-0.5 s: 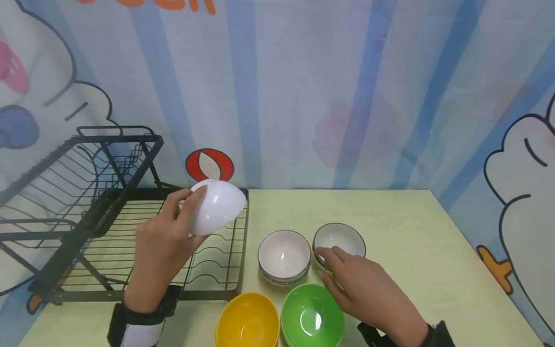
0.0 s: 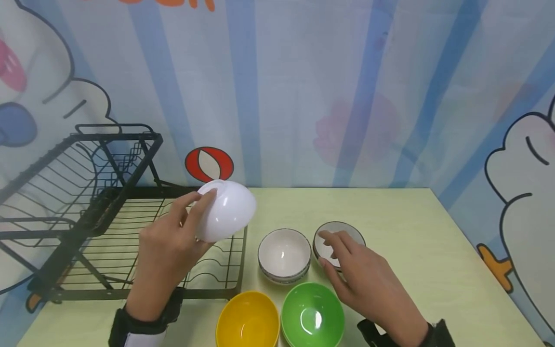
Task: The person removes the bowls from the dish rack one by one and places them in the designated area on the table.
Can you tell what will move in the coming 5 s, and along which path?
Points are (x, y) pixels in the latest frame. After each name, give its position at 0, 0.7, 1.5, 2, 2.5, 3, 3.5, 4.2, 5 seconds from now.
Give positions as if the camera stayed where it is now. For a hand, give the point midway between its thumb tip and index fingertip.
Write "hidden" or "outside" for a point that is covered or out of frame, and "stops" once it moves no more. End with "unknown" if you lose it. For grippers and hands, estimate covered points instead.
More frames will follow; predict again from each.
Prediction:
white plastic bowl: (225, 209) (244, 222) (265, 237) (283, 250) (289, 256) (293, 260) (298, 267) (304, 276) (307, 280)
left hand: (218, 212) (234, 222) (253, 232) (269, 243) (276, 250) (281, 253) (285, 259) (291, 267) (295, 275)
right hand: (316, 244) (316, 238) (313, 240) (311, 242) (310, 245) (313, 246) (312, 247) (311, 253) (316, 257)

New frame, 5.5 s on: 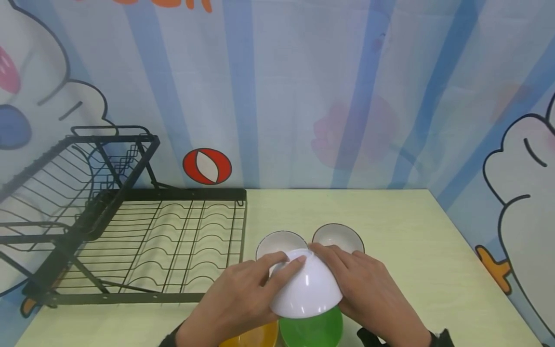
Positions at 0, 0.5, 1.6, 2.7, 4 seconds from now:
white plastic bowl: (305, 284) (306, 281) (343, 278) (379, 294) hidden
right hand: (314, 263) (321, 261) (356, 267) (390, 276) unknown

